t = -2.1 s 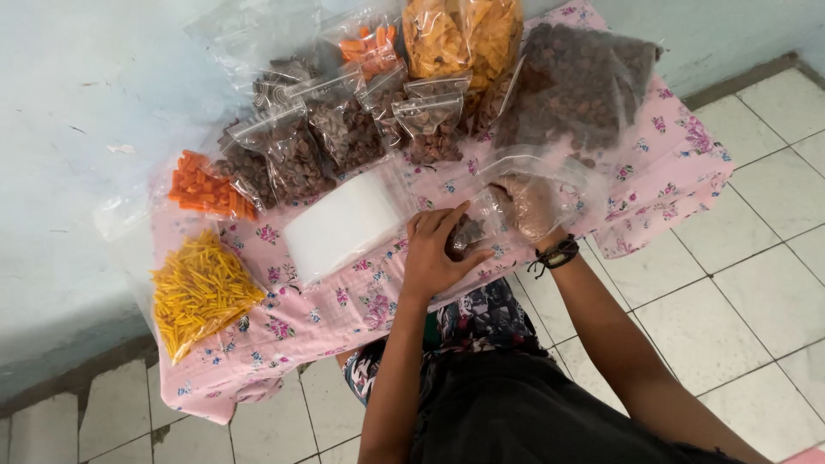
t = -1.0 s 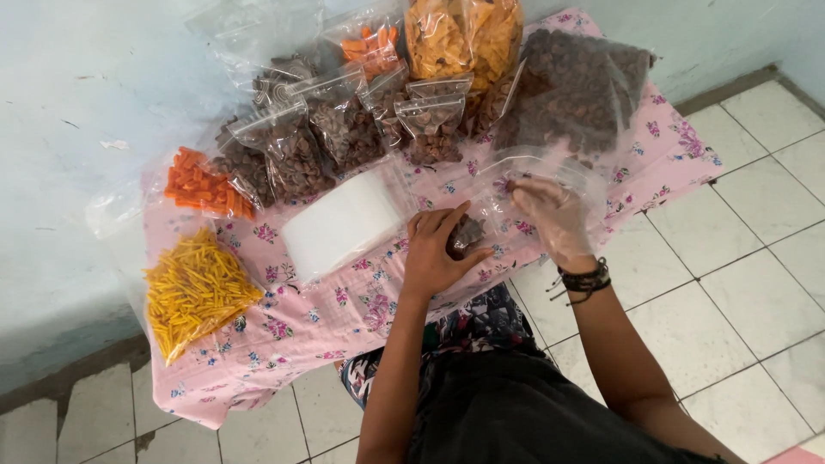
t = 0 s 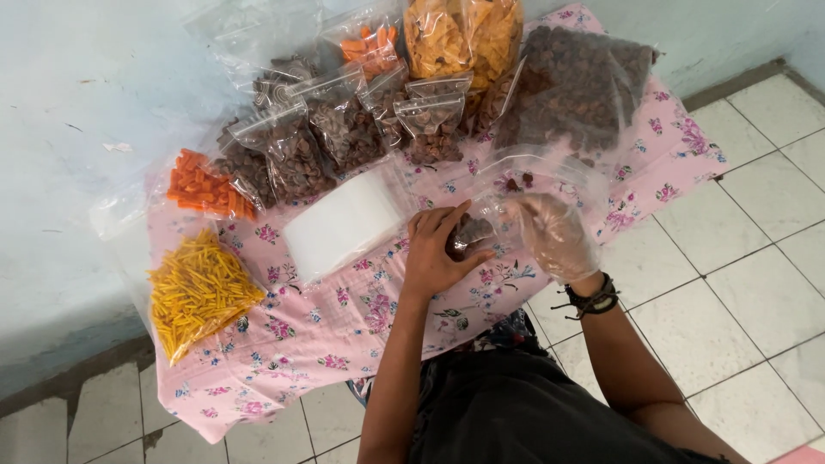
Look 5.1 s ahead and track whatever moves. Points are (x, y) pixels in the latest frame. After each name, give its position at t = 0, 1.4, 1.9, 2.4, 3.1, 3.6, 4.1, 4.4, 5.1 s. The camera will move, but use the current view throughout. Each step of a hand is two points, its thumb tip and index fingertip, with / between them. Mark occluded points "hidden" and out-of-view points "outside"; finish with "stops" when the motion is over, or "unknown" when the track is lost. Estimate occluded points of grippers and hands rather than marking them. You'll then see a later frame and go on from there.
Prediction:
right hand: (516, 211)/(500, 202) (490, 229)/(476, 223) (501, 214)/(494, 208) (501, 219)/(491, 203) (484, 243)/(470, 222) (492, 232)/(469, 214) (485, 240)/(463, 226) (477, 229)/(475, 212) (499, 203)/(515, 188)

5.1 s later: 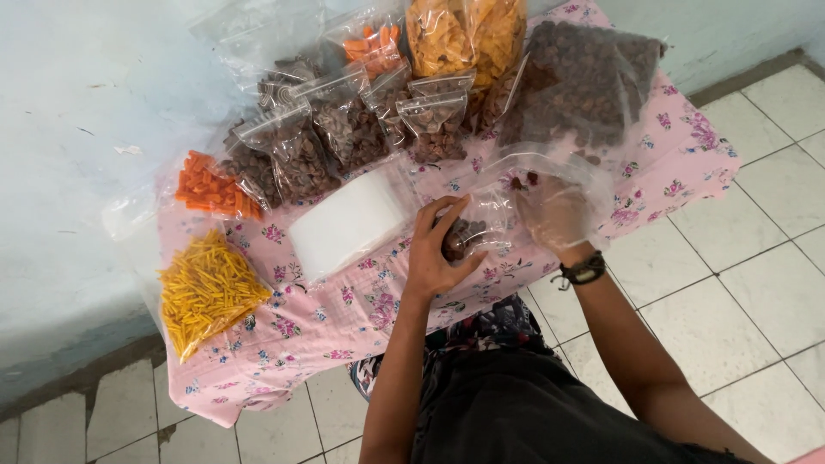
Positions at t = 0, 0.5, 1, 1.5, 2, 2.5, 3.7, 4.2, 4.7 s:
right hand: (502, 202)/(518, 186) (510, 186)/(504, 181) (504, 219)/(495, 210) (507, 228)/(492, 219) (479, 244)/(460, 239) (483, 238)/(475, 238) (482, 261)/(467, 223) (487, 242)/(480, 212) (509, 195)/(523, 194)

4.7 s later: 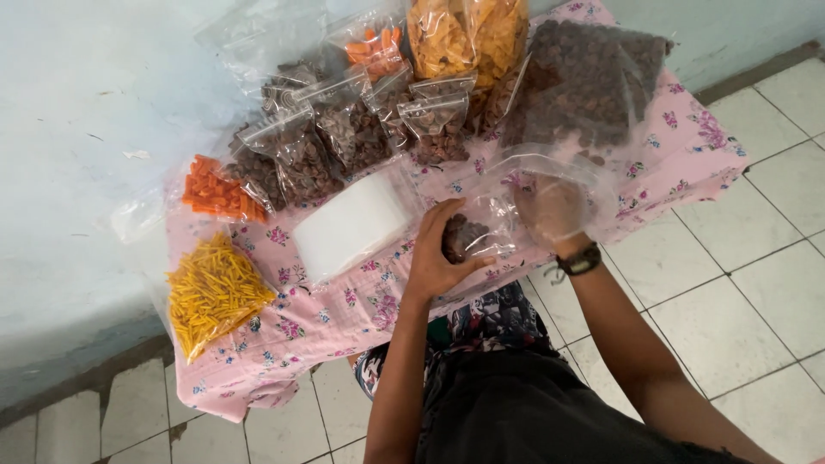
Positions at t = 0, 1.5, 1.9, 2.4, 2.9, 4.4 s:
right hand: (513, 196)/(527, 195) (505, 189)/(502, 177) (507, 185)/(501, 173) (504, 201)/(510, 186) (500, 211)/(503, 195) (513, 190)/(521, 184)

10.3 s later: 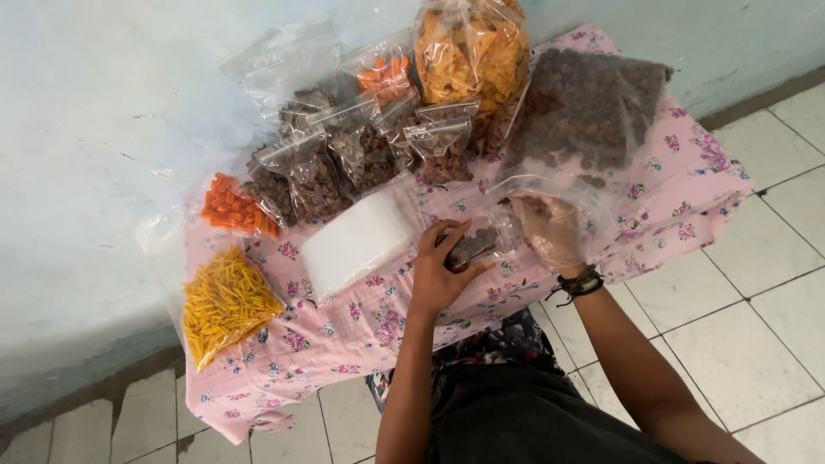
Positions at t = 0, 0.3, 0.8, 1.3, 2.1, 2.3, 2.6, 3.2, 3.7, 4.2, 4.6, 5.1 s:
left hand: (491, 266)/(469, 221) (489, 266)/(469, 222) (491, 266)/(470, 222) (490, 266)/(470, 222) (485, 263)/(472, 225) (487, 264)/(468, 224) (491, 266)/(468, 216) (507, 292)/(487, 204) (501, 272)/(486, 205) (500, 270)/(490, 212) (497, 267)/(478, 206) (496, 269)/(479, 210)
right hand: (513, 203)/(509, 195) (522, 201)/(522, 199) (514, 213)/(520, 205) (518, 217)/(516, 211) (498, 250)/(494, 222) (487, 259)/(485, 220) (504, 245)/(496, 208) (512, 233)/(511, 214) (501, 240)/(492, 228) (496, 235)/(482, 223) (490, 224)/(473, 212) (494, 236)/(478, 229)

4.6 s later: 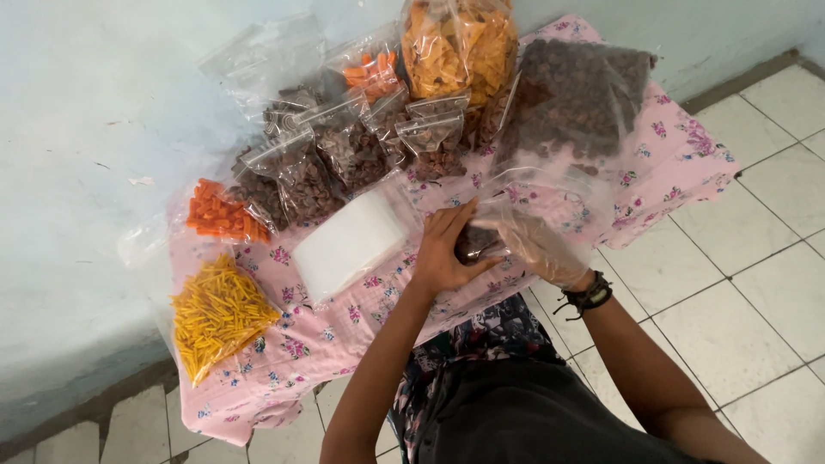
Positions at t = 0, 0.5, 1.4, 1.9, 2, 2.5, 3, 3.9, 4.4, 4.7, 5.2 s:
left hand: (498, 260)/(477, 200) (498, 263)/(478, 205) (500, 268)/(479, 203) (488, 260)/(473, 198) (489, 259)/(474, 198) (496, 264)/(477, 202) (483, 249)/(457, 196) (481, 251)/(455, 196) (492, 254)/(463, 195) stops
right hand: (492, 218)/(474, 207) (496, 230)/(479, 224) (498, 255)/(482, 240) (497, 249)/(489, 236) (501, 248)/(492, 239) (487, 250)/(480, 242) (476, 242)/(472, 217) (473, 262)/(461, 229) (507, 206)/(510, 186) (491, 199)/(493, 192) (503, 192)/(501, 189)

